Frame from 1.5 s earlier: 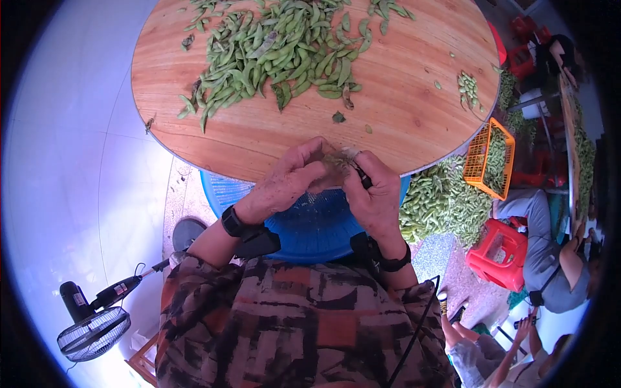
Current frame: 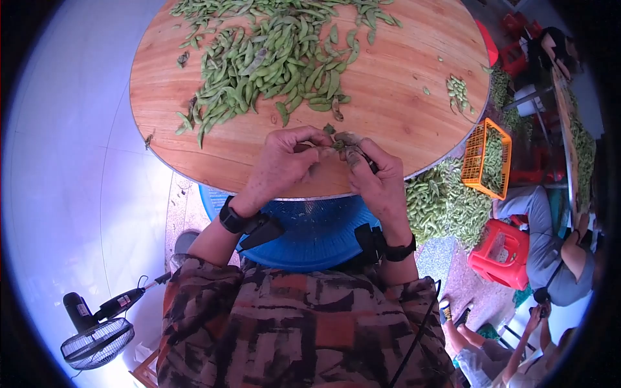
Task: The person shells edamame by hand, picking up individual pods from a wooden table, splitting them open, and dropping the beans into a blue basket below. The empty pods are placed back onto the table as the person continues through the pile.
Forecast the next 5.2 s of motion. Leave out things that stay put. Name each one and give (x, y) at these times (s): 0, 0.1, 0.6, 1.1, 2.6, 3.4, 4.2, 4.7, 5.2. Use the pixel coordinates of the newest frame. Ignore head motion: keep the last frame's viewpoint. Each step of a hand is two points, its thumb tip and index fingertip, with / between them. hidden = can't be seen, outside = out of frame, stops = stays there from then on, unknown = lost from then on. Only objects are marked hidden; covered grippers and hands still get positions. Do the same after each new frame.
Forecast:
small black blade tool: (370, 162) (370, 163) (375, 165) (366, 165) (377, 158) (372, 170) (465, 178) (443, 171) (362, 157)
green edamame pod: (338, 145) (339, 147) (343, 153) (343, 148) (349, 145) (356, 152) (445, 165) hidden hidden
green edamame pod: (282, 113) (282, 113) (282, 113) (282, 113) (282, 113) (282, 113) (282, 113) (303, 127) (323, 143)
left hand: (327, 152)/(329, 146) (327, 152)/(329, 146) (336, 156)/(338, 155) (328, 140)/(345, 142) (330, 153)/(338, 146) (333, 155)/(329, 144) (316, 195)/(329, 209) (278, 115)/(273, 110) (318, 146)/(321, 141)
right hand: (351, 158)/(341, 144) (351, 159)/(342, 147) (355, 158)/(345, 153) (362, 145)/(352, 139) (356, 146)/(354, 132) (347, 161)/(354, 134) (458, 168)/(466, 160) (437, 157)/(441, 147) (345, 152)/(337, 137)

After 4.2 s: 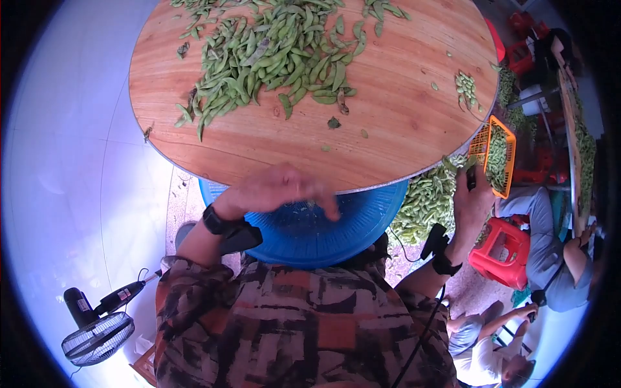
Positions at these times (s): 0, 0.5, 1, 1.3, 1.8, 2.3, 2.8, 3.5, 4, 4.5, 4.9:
small black blade tool: (472, 178) (451, 170) (368, 153) (365, 160) (371, 159) (369, 160) (368, 164) (378, 154) (365, 186) (372, 195) (464, 189)
green edamame pod: (285, 105) (307, 121) (328, 137) (336, 143) (344, 147) (341, 146) (342, 148) (347, 158) (334, 189) (341, 207) hidden
left hand: (320, 193)/(333, 207) (280, 107)/(275, 103) (322, 141)/(326, 135) (325, 145)/(328, 143) (339, 151)/(340, 152) (332, 146)/(340, 149) (338, 153)/(345, 150) (331, 153)/(344, 148) (325, 194)/(332, 186) (316, 214)/(337, 199) (302, 145)/(310, 140)
right hand: (466, 167)/(474, 159) (445, 155)/(449, 145) (351, 148)/(343, 132) (349, 154)/(339, 135) (349, 154)/(339, 147) (350, 152)/(353, 133) (353, 154)/(353, 135) (359, 152)/(353, 131) (341, 182)/(336, 156) (353, 198)/(343, 178) (456, 182)/(458, 174)

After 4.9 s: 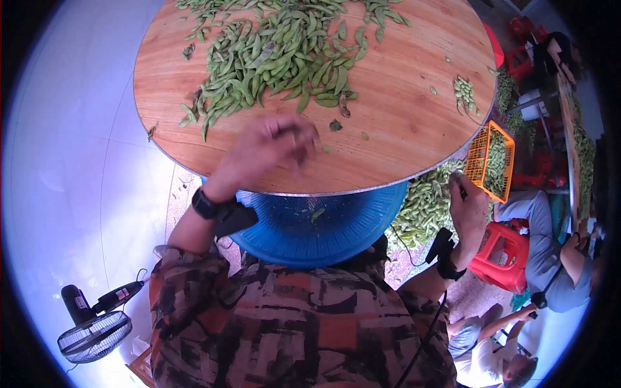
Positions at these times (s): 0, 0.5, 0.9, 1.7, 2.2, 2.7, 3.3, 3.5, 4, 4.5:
small black blade tool: (462, 190) (401, 191) (379, 173) (379, 163) (360, 179) (356, 189) (386, 184) (372, 194) (368, 196) (412, 187)
green edamame pod: (304, 100) (334, 129) (350, 157) (345, 155) (340, 148) (334, 147) (352, 151) (346, 151) (342, 162) (475, 160)
left hand: (305, 145)/(313, 141) (321, 143)/(323, 132) (335, 171)/(342, 161) (339, 154)/(345, 157) (330, 144)/(347, 137) (324, 142)/(347, 132) (333, 146)/(354, 140) (333, 143)/(354, 141) (335, 153)/(351, 142) (310, 240)/(320, 237)
right hand: (454, 184)/(456, 175) (377, 188)/(374, 176) (362, 167)/(356, 151) (359, 161)/(349, 152) (350, 161)/(349, 144) (342, 171)/(339, 153) (363, 177)/(358, 157) (358, 177)/(356, 159) (354, 181)/(351, 164) (482, 173)/(486, 158)

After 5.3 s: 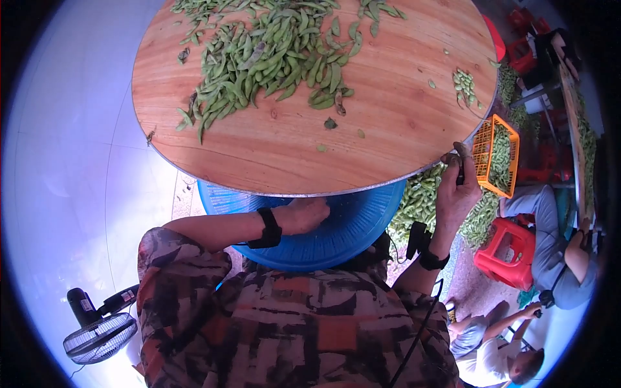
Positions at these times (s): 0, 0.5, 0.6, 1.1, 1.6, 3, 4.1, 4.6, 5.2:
small black blade tool: (461, 173) (466, 175) (471, 178) (450, 171) (391, 138) (369, 146) (382, 142) (435, 166) (468, 164)
green edamame pod: hidden hidden hidden hidden (356, 119) (343, 125) (350, 137) (398, 178) hidden
brown withered pod: (339, 104) (339, 104) (339, 104) (339, 104) (339, 104) (339, 104) (339, 104) (339, 104) (383, 117)
left hand: (316, 217)/(316, 214) (342, 232)/(357, 220) (378, 234)/(393, 219) (330, 80)/(330, 70) (344, 126)/(350, 122) (339, 130)/(347, 127) (338, 156)/(354, 155) (323, 193)/(348, 192) (375, 169)/(386, 126)
right hand: (458, 161)/(458, 143) (461, 163)/(463, 145) (466, 166)/(468, 147) (440, 152)/(439, 132) (373, 127)/(361, 116) (364, 123)/(353, 114) (357, 133)/(356, 118) (411, 166)/(407, 147) (457, 145)/(451, 135)

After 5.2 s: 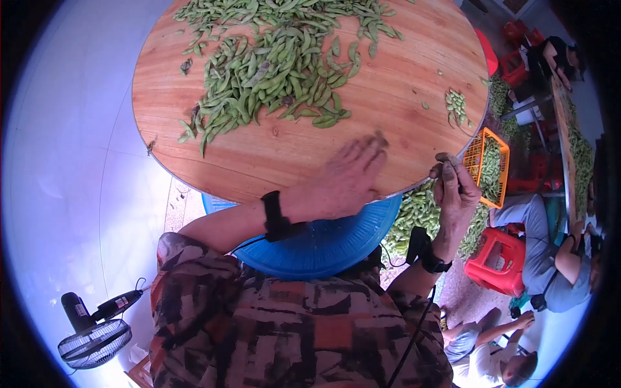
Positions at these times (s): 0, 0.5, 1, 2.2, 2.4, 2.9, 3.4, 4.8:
small black blade tool: (456, 182) (450, 178) (436, 178) (375, 180) (357, 162) (447, 156) (382, 154) (371, 161)
green edamame pod: (326, 123) (326, 123) (326, 123) hidden hidden (330, 125) (338, 130) (350, 146)
brown withered pod: (379, 140) (408, 149) (408, 149) (408, 149) (408, 149) hidden hidden hidden
left hand: (370, 186)/(382, 147) (294, 129)/(302, 111) (283, 116)/(284, 115) (324, 126)/(329, 118) (320, 127)/(325, 117) (320, 135)/(323, 127) (335, 130)/(342, 126) (346, 149)/(344, 152)
right hand: (446, 165)/(441, 155) (439, 163)/(433, 153) (423, 164)/(418, 154) (361, 177)/(353, 163) (344, 160)/(337, 145) (441, 147)/(444, 134) (366, 146)/(356, 134) (356, 154)/(350, 147)

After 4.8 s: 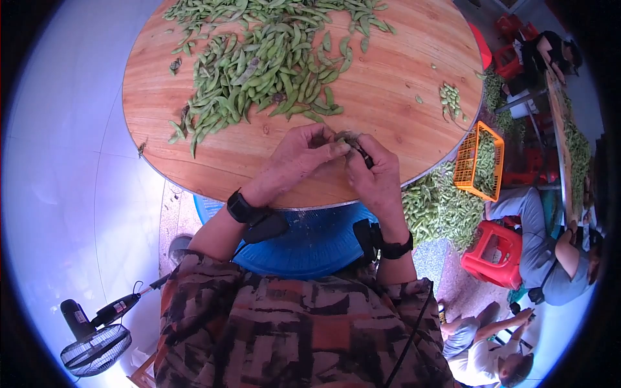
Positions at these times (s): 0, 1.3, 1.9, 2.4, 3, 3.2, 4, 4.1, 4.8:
small black blade tool: (365, 157) (432, 179) (366, 162) (373, 167) (368, 173) (370, 174) (376, 180) (433, 178) (391, 171)
green edamame pod: (313, 115) (311, 114) (338, 138) (345, 145) (347, 153) (345, 153) (362, 154) (427, 154) hidden
green edamame pod: hidden hidden (296, 105) (296, 105) (296, 105) (296, 105) (296, 105) (296, 105) (314, 121)
left hand: (338, 146)/(337, 149) (298, 118)/(311, 106) (323, 146)/(322, 144) (330, 156)/(330, 152) (334, 153)/(339, 159) (344, 161)/(342, 158) (333, 178)/(352, 169) (324, 222)/(339, 225) (307, 125)/(310, 118)
right hand: (349, 151)/(343, 143) (427, 170)/(424, 155) (345, 151)/(332, 151) (352, 155)/(342, 155) (356, 161)/(347, 162) (353, 165)/(346, 169) (369, 165)/(368, 149) (425, 166)/(426, 151) (377, 158)/(371, 143)

